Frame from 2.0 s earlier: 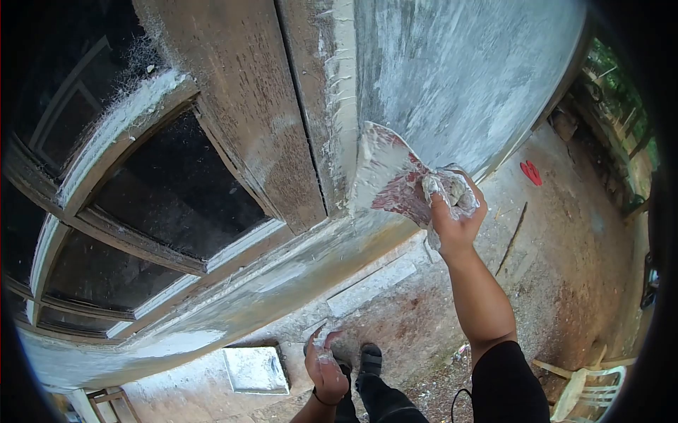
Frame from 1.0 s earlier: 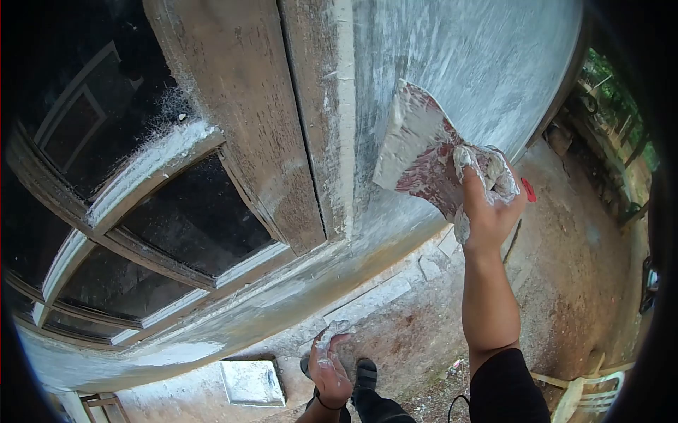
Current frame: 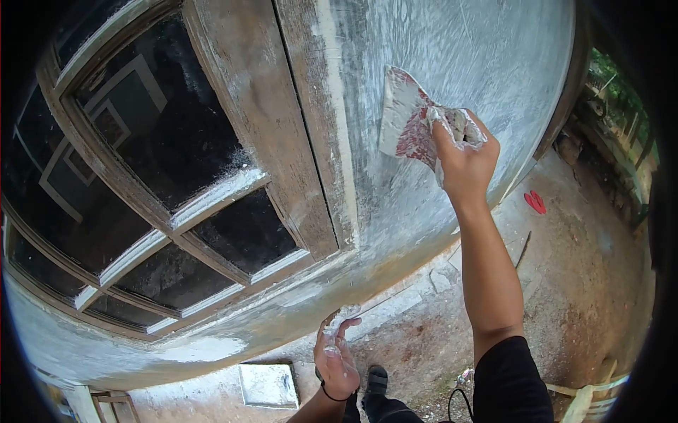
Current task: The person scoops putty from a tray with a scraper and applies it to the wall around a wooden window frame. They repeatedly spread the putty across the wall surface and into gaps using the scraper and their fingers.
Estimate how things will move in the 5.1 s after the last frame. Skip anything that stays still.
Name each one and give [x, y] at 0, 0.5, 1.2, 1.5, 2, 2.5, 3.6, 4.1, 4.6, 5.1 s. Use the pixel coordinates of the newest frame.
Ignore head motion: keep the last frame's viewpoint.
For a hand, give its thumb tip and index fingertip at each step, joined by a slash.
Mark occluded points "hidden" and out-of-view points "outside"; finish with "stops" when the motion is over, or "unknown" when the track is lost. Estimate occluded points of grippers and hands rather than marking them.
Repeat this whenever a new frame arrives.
red putty-covered scraper: [417, 123] [415, 96] [442, 49] [464, 19] [367, 162] [371, 244] [394, 246] [363, 277] [360, 276] [377, 232]
left hand: [325, 350]/[335, 312] [287, 307]/[288, 238] [289, 290]/[294, 216] [294, 294]/[302, 238] [305, 303]/[309, 268] [325, 314]/[327, 289] [327, 319]/[332, 300] [362, 293]/[357, 287] [362, 283]/[359, 279] [333, 302]/[351, 290]
right hand: [435, 123]/[439, 121] [433, 91]/[436, 90] [471, 43]/[469, 44] [476, 34]/[488, 17] [373, 204]/[367, 199] [372, 270]/[369, 269] [409, 251]/[411, 244] [383, 273]/[380, 272] [383, 303]/[377, 289] [389, 245]/[397, 231]

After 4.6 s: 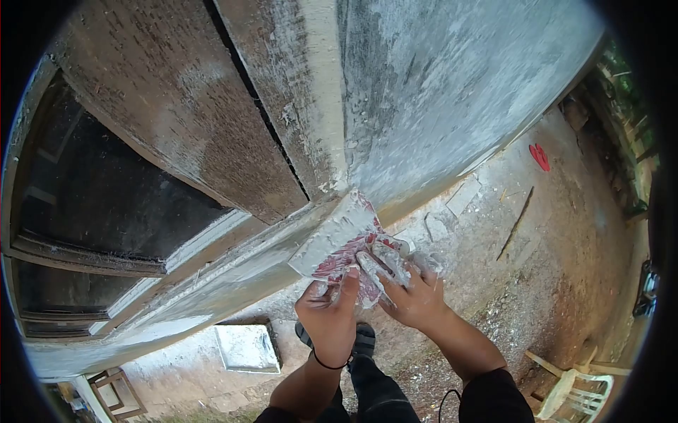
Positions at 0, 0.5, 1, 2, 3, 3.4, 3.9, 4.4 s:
red putty-covered scraper: [347, 252] [381, 174] [403, 155] [391, 188] [399, 186] [431, 173] [393, 177] [329, 222]
left hand: [352, 272]/[346, 263] [300, 308]/[331, 279] [299, 315]/[323, 293] [297, 320]/[317, 298] [301, 322]/[324, 298] [300, 324]/[322, 298] [297, 327]/[317, 301] [291, 336]/[299, 316]
right hand: [384, 293]/[377, 274] [405, 200]/[419, 175] [423, 178]/[435, 165] [402, 223]/[417, 208] [419, 207]/[430, 193] [448, 194]/[456, 180] [410, 199]/[418, 189] [324, 252]/[336, 243]

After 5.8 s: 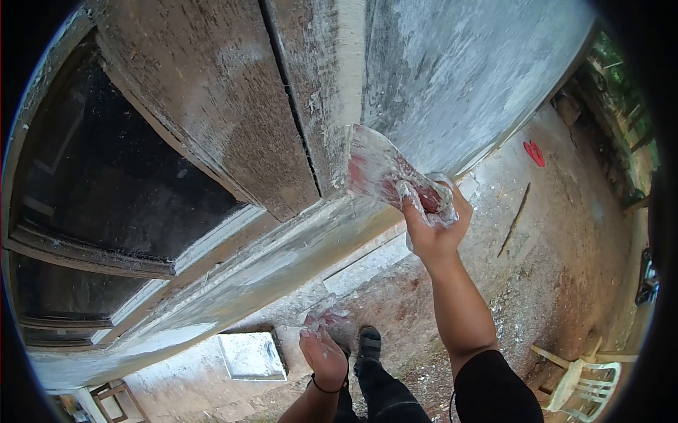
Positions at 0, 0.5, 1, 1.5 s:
red putty-covered scraper: [390, 174] [392, 181] [385, 178] [406, 207]
left hand: [298, 335]/[316, 311] [299, 334]/[318, 312] [303, 336]/[322, 315] [281, 361]/[293, 337]
right hand: [405, 202]/[415, 190] [403, 206]/[416, 194] [404, 201]/[414, 189] [412, 234]/[429, 217]

